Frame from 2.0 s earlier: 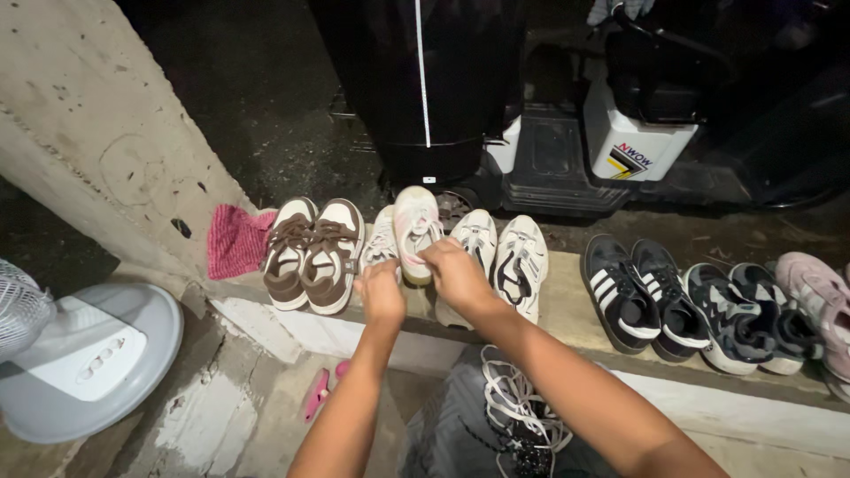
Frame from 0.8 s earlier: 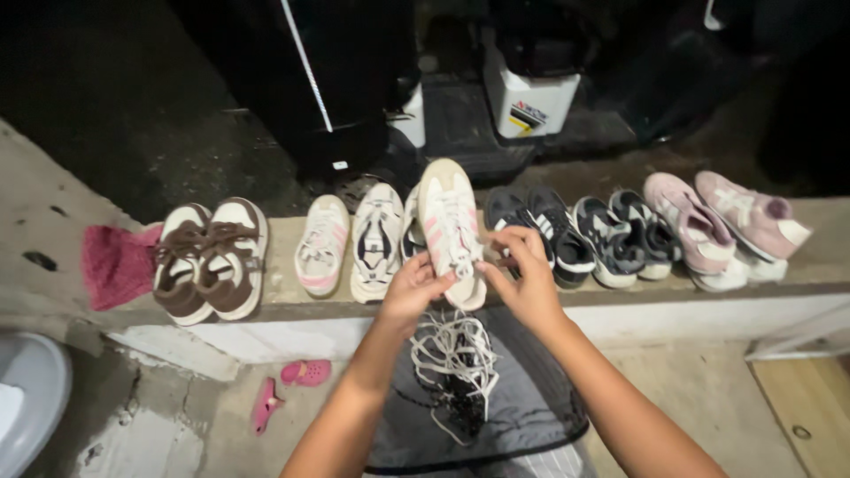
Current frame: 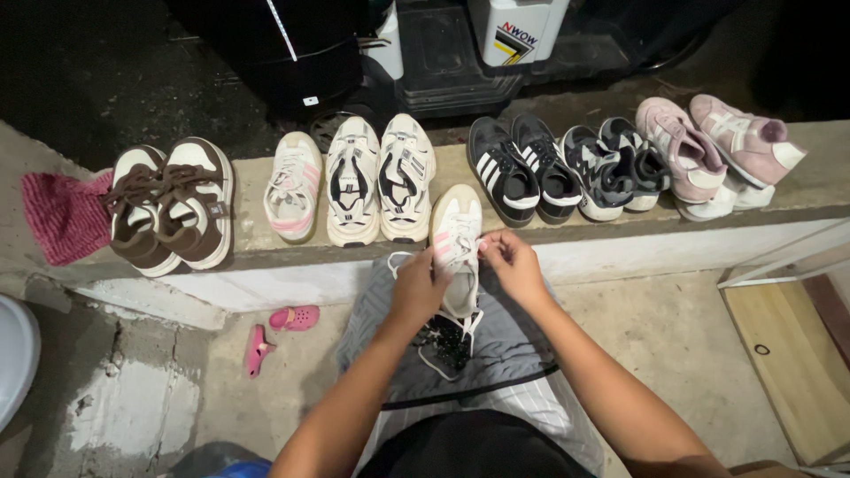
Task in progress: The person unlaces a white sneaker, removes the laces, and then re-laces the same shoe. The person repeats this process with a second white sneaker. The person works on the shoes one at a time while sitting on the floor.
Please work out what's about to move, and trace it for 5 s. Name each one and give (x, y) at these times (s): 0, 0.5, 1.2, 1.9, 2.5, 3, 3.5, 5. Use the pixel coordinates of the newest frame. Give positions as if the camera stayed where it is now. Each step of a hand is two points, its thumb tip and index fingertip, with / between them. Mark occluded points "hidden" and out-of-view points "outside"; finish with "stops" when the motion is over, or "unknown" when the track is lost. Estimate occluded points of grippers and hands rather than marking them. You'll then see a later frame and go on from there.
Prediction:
left hand: (450, 272)/(439, 252) (416, 254)/(416, 254) (467, 264)/(460, 257) (398, 211)/(409, 239) (458, 255)/(451, 252) (468, 275)/(452, 255) (473, 288)/(467, 228) (473, 282)/(462, 233)
right hand: (484, 245)/(482, 245) (513, 236)/(512, 238) (466, 266)/(473, 257) (529, 235)/(530, 229) (466, 255)/(472, 254) (485, 240)/(480, 245) (473, 252)/(483, 249) (486, 224)/(484, 227)

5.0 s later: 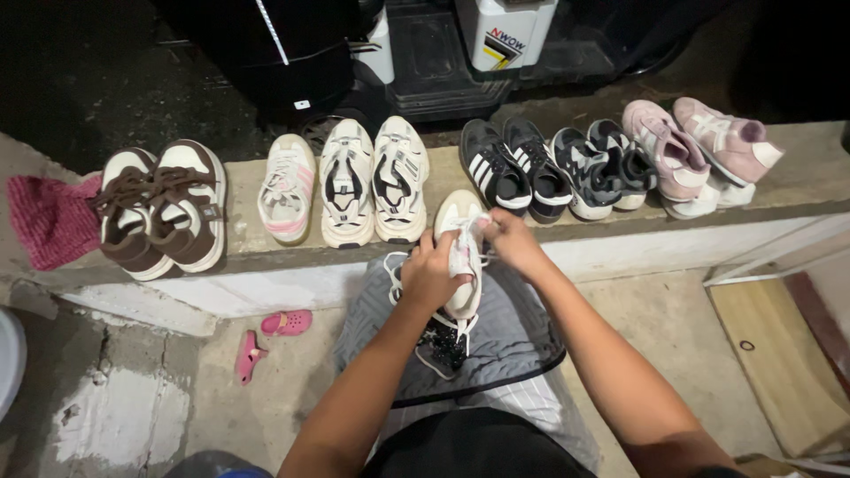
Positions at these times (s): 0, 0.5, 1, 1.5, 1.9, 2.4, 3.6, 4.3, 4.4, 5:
left hand: (469, 281)/(457, 232) (453, 276)/(455, 237) (460, 283)/(451, 236) (459, 260)/(449, 260) (436, 239)/(431, 240) (455, 260)/(444, 257) (453, 236)/(457, 238) (458, 216)/(469, 190) (445, 212)/(446, 197) (455, 276)/(446, 232)
right hand: (480, 223)/(479, 227) (470, 254)/(460, 254) (483, 262)/(475, 245) (468, 258)/(465, 242) (460, 284)/(460, 251) (463, 277)/(461, 246) (462, 277)/(464, 248) (462, 280)/(462, 250) (465, 275)/(463, 251) (468, 250)/(468, 245)

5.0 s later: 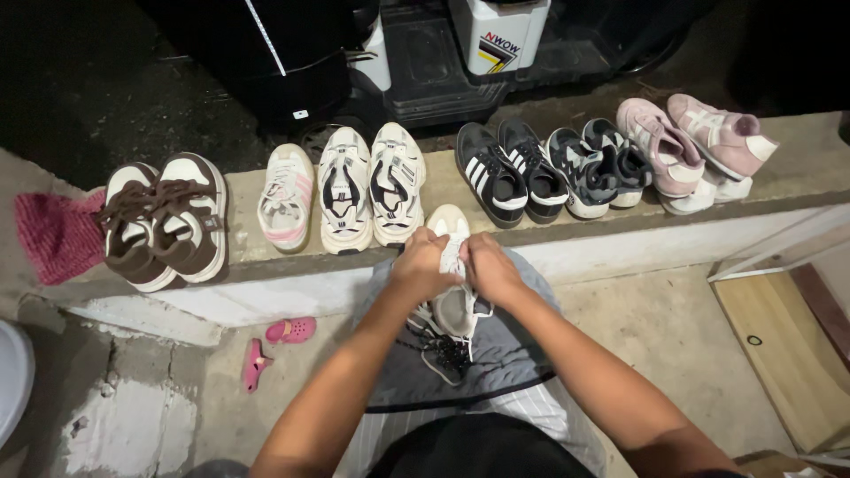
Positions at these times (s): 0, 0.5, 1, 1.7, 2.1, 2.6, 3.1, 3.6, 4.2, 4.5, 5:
left hand: (453, 282)/(445, 238) (453, 287)/(450, 242) (453, 289)/(445, 240) (450, 289)/(443, 244) (447, 261)/(443, 257) (436, 240)/(438, 238) (446, 273)/(431, 256) (432, 231)/(432, 232) (440, 216)/(445, 209) (464, 246)/(449, 200) (424, 203)/(433, 203)
right hand: (467, 255)/(466, 251) (459, 236)/(457, 238) (478, 236)/(476, 238) (497, 196)/(502, 210) (459, 270)/(475, 240) (450, 272)/(466, 237) (451, 240)/(448, 231) (451, 272)/(462, 232) (447, 275)/(450, 246) (465, 246)/(465, 244) (463, 268)/(465, 247)

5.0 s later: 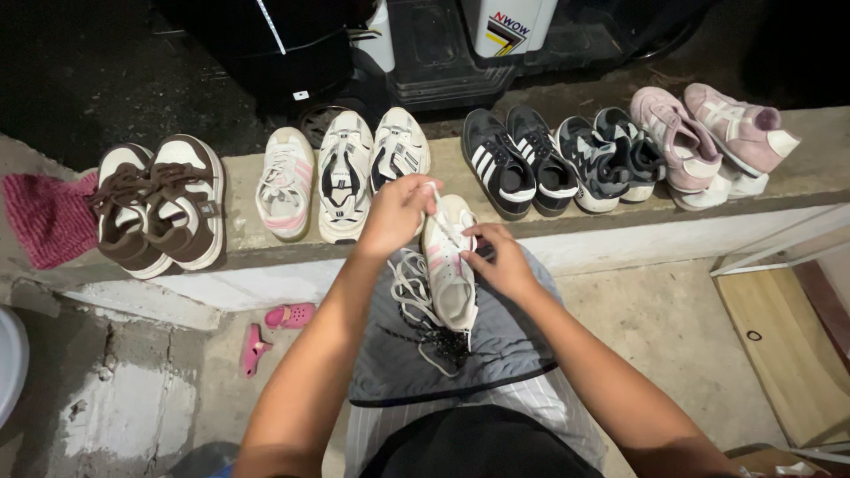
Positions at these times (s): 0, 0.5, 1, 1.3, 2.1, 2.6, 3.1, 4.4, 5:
left hand: (427, 191)/(437, 191) (456, 236)/(460, 234) (456, 254)/(457, 228) (446, 230)/(449, 220) (458, 243)/(461, 237) (473, 214)/(473, 209) (463, 230)/(461, 217) (462, 237)/(464, 227) (437, 248)/(439, 232)
right hand: (465, 257)/(468, 236) (469, 252)/(484, 260) (463, 260)/(476, 249) (458, 260)/(474, 248) (459, 262)/(476, 248) (463, 240)/(469, 233) (462, 214)/(467, 195) (465, 234)/(472, 227) (454, 238)/(454, 217)

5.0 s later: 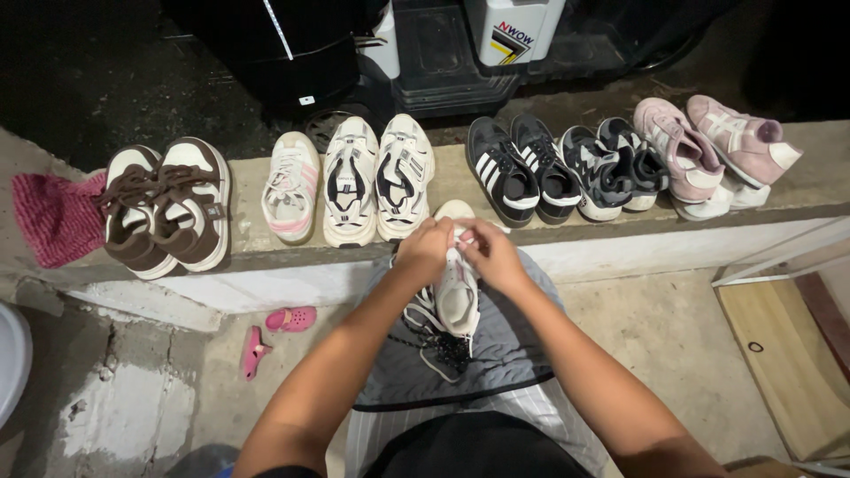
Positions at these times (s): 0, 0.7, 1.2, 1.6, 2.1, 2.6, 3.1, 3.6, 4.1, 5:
left hand: (443, 255)/(444, 240) (459, 270)/(448, 230) (440, 234)/(440, 234) (445, 195)/(445, 192) (461, 251)/(461, 252) (456, 254)/(454, 247) (438, 284)/(448, 280) (451, 254)/(458, 251) (460, 243)/(463, 239) (460, 213)/(461, 214)
right hand: (459, 246)/(459, 225) (458, 253)/(464, 245) (455, 254)/(457, 228) (457, 262)/(460, 229) (460, 262)/(459, 242) (470, 264)/(479, 237) (475, 277)/(483, 247) (467, 287)/(470, 276) (461, 261)/(479, 248) (462, 262)/(480, 246)

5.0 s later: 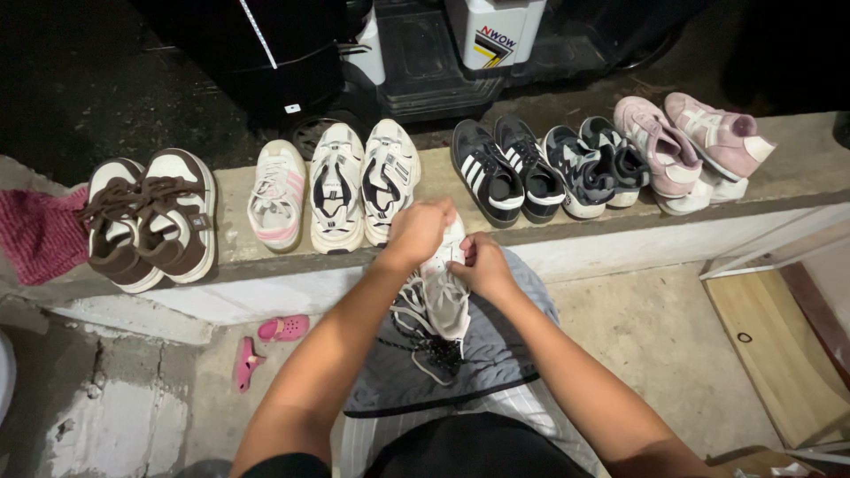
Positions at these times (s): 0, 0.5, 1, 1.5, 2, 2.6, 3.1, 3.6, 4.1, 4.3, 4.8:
left hand: (445, 217)/(446, 219) (440, 210)/(441, 209) (452, 267)/(450, 216) (451, 266)/(448, 216) (451, 266)/(446, 222) (428, 249)/(436, 220) (444, 265)/(430, 223) stops
right hand: (449, 266)/(466, 250) (446, 263)/(465, 247) (473, 203)/(473, 202) (470, 217)/(471, 214) (457, 192)/(456, 187) (470, 250)/(449, 250) (451, 238)/(445, 229) (437, 248)/(441, 231) (442, 252)/(446, 239) (451, 201)/(451, 200) (437, 243)/(441, 227)

